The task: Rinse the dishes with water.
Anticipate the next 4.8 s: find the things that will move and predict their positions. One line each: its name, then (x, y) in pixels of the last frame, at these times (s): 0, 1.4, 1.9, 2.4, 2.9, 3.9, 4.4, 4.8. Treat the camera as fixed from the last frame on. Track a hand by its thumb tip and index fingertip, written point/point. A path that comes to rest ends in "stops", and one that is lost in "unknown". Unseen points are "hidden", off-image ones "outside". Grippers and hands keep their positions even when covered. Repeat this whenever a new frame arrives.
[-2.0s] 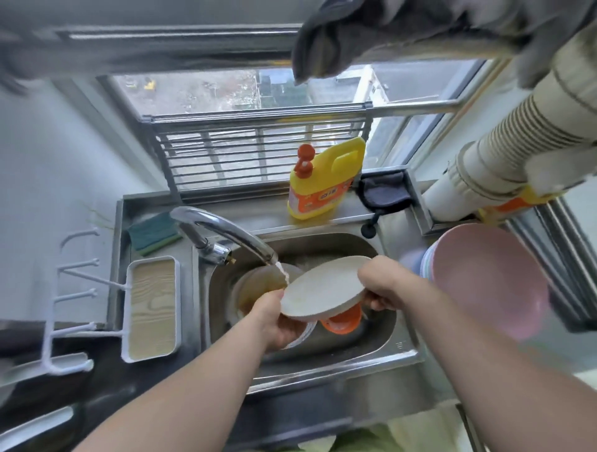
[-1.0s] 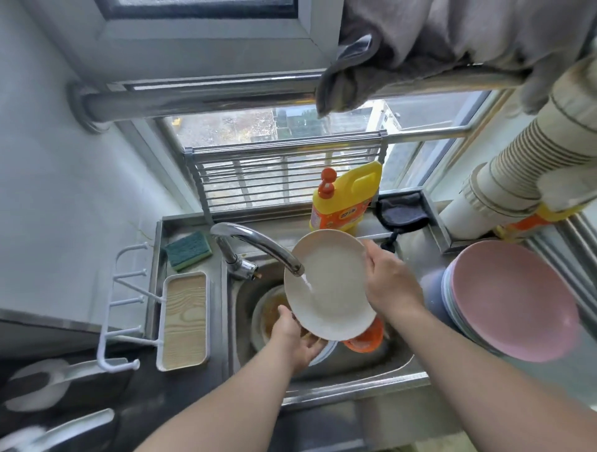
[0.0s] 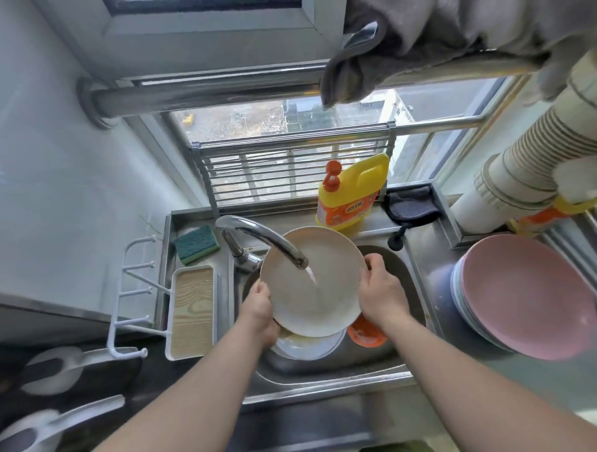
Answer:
cream deep plate: (313, 281) (341, 295) (333, 291) (289, 298) (326, 299) (330, 326) (286, 317) (329, 277)
left hand: (270, 282)/(277, 275) (302, 271)/(312, 273) (292, 271)/(302, 276) (267, 316)/(281, 324) (276, 300)/(295, 302) (293, 301)/(301, 307) (276, 329)/(283, 340) (283, 276)/(302, 283)
right hand: (364, 267)/(362, 265) (387, 309)/(375, 319) (371, 306)/(372, 301) (321, 254)/(315, 268) (373, 282)/(366, 286) (373, 307)/(361, 312) (303, 266)/(296, 273) (369, 261)/(363, 263)

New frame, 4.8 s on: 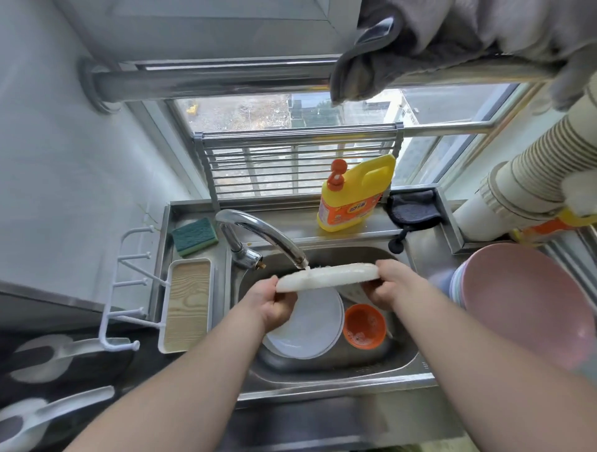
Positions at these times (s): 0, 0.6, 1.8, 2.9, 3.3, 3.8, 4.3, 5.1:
cream deep plate: (327, 277) (338, 308) (313, 301) (384, 305) (508, 302) (517, 306) (526, 307) (526, 307)
left hand: (281, 274)/(299, 281) (301, 273)/(317, 288) (258, 305)/(293, 305) (341, 328)/(349, 334) (468, 275)/(468, 290) (431, 284)/(434, 273) (305, 265)/(313, 267) (279, 312)/(284, 297)
right hand: (368, 263)/(362, 265) (388, 320)/(377, 309) (355, 267)/(342, 276) (440, 276)/(429, 286) (593, 303)/(582, 273) (596, 292)/(590, 274) (367, 305)/(353, 298) (312, 287)/(305, 270)

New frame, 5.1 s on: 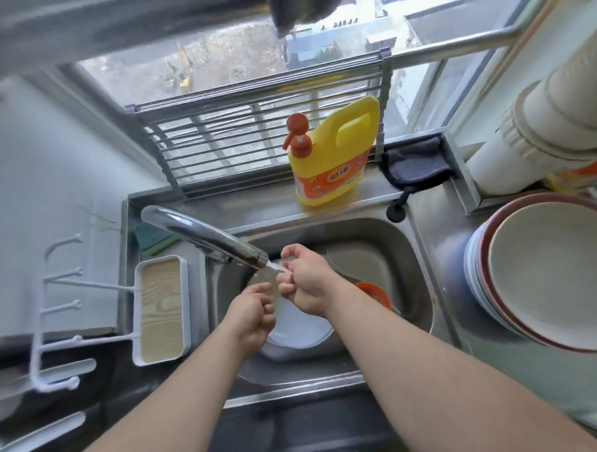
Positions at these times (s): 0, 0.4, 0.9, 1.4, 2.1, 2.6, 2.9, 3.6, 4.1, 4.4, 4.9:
cream deep plate: (558, 275) (558, 275) (558, 275) (558, 275) (558, 275) (551, 270) (535, 259) (279, 280) (329, 299) (383, 286) (407, 252)
left hand: (264, 305)/(270, 287) (263, 250)/(268, 265) (298, 278)/(308, 285) (336, 319)/(330, 289) (525, 267)/(497, 258) (502, 266)/(487, 258) (478, 257)/(473, 265) (214, 275)/(235, 271) (277, 315)/(292, 322) (347, 323)/(364, 319) (315, 247)/(343, 245)
right hand: (295, 276)/(283, 258) (281, 243)/(282, 274) (380, 294)/(360, 284) (389, 316)/(372, 289) outside outside outside (333, 286)/(333, 280) (370, 272)/(374, 274) (419, 236)/(414, 234) (531, 242)/(504, 209)

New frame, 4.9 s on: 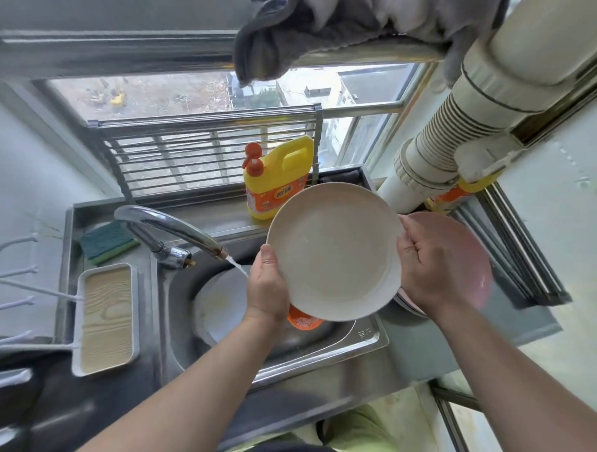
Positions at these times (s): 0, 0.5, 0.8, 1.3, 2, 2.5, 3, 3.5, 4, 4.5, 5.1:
cream deep plate: (336, 252) (332, 257) (327, 258) (337, 277) (432, 268) (441, 269) stops
white flat plate: (238, 306) (238, 306) (238, 306) (238, 306) (238, 306) (238, 306) (248, 305) (281, 299) (226, 286) (311, 279) (242, 309)
left hand: (266, 245)/(288, 244) (264, 256)/(286, 253) (266, 259)/(286, 260) (316, 306)/(325, 304) (394, 254)/(383, 236) (250, 334)/(242, 331) (231, 339)/(231, 334) (247, 307)/(257, 316) (177, 280)/(179, 263) (280, 298)/(283, 293) (197, 329)/(223, 333)
right hand: (405, 234)/(392, 215) (394, 231)/(378, 219) (383, 227)/(368, 217) (383, 236)/(376, 246) (491, 262)/(488, 247) (306, 276)/(302, 279) (275, 285)/(277, 267) (319, 276)/(311, 280) (270, 286)/(268, 283) (341, 240)/(326, 235) (243, 267)/(265, 285)

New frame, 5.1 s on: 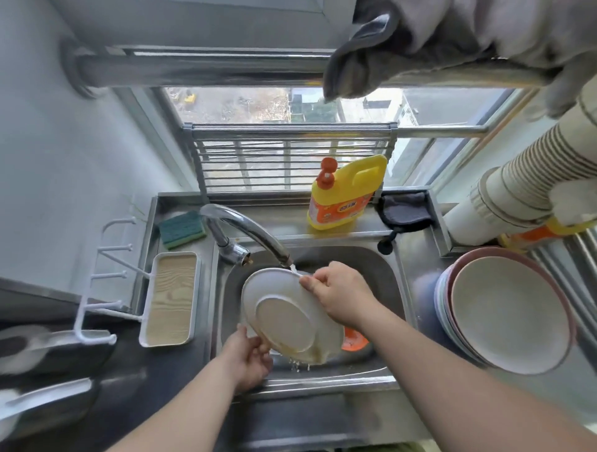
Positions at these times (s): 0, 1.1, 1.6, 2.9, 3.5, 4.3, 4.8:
white flat plate: (292, 315) (350, 299) (318, 286) (332, 325) (284, 310) (338, 289) (294, 301)
left hand: (245, 325)/(269, 334) (308, 278)/(310, 270) (286, 283)/(297, 284) (293, 285)/(298, 285) (240, 285)/(261, 296) (287, 252)/(291, 261) (255, 275)/(257, 279)
right hand: (302, 276)/(322, 298) (400, 313)/(388, 309) (350, 299)/(345, 289) (380, 301)/(365, 299) (300, 260)/(298, 278) (384, 278)/(367, 282) (334, 318)/(323, 309)

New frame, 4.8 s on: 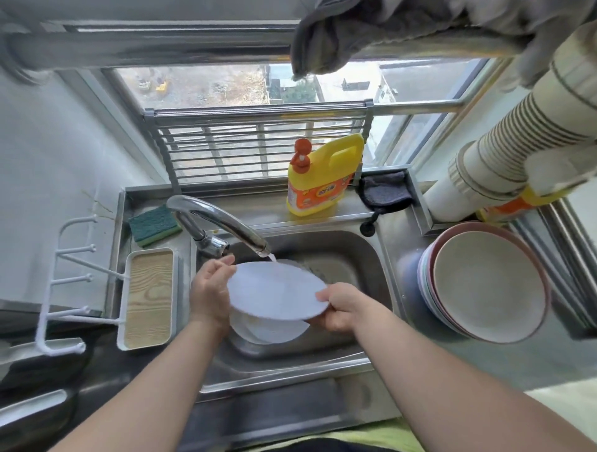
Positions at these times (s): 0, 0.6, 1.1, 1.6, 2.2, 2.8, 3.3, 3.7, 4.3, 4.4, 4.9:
white flat plate: (277, 291) (347, 276) (282, 275) (281, 299) (308, 271) (279, 292) (315, 271) (286, 281) (299, 286) (317, 278) (357, 294)
left hand: (234, 267)/(237, 271) (281, 224)/(291, 244) (218, 258)/(257, 258) (239, 279)/(242, 276) (253, 251)/(276, 253) (244, 292)/(251, 287) (262, 281)/(300, 295) (237, 263)/(249, 255) (255, 290)/(278, 297) (260, 286)/(286, 299) (312, 306)/(322, 301)
right hand: (319, 305)/(308, 296) (396, 264)/(382, 263) (337, 258)/(311, 281) (313, 297)/(309, 300) (350, 263)/(341, 262) (335, 284)/(324, 288) (348, 240)/(344, 253) (330, 283)/(323, 287) (324, 248)/(329, 256) (343, 237)/(349, 248) (409, 283)/(398, 278)

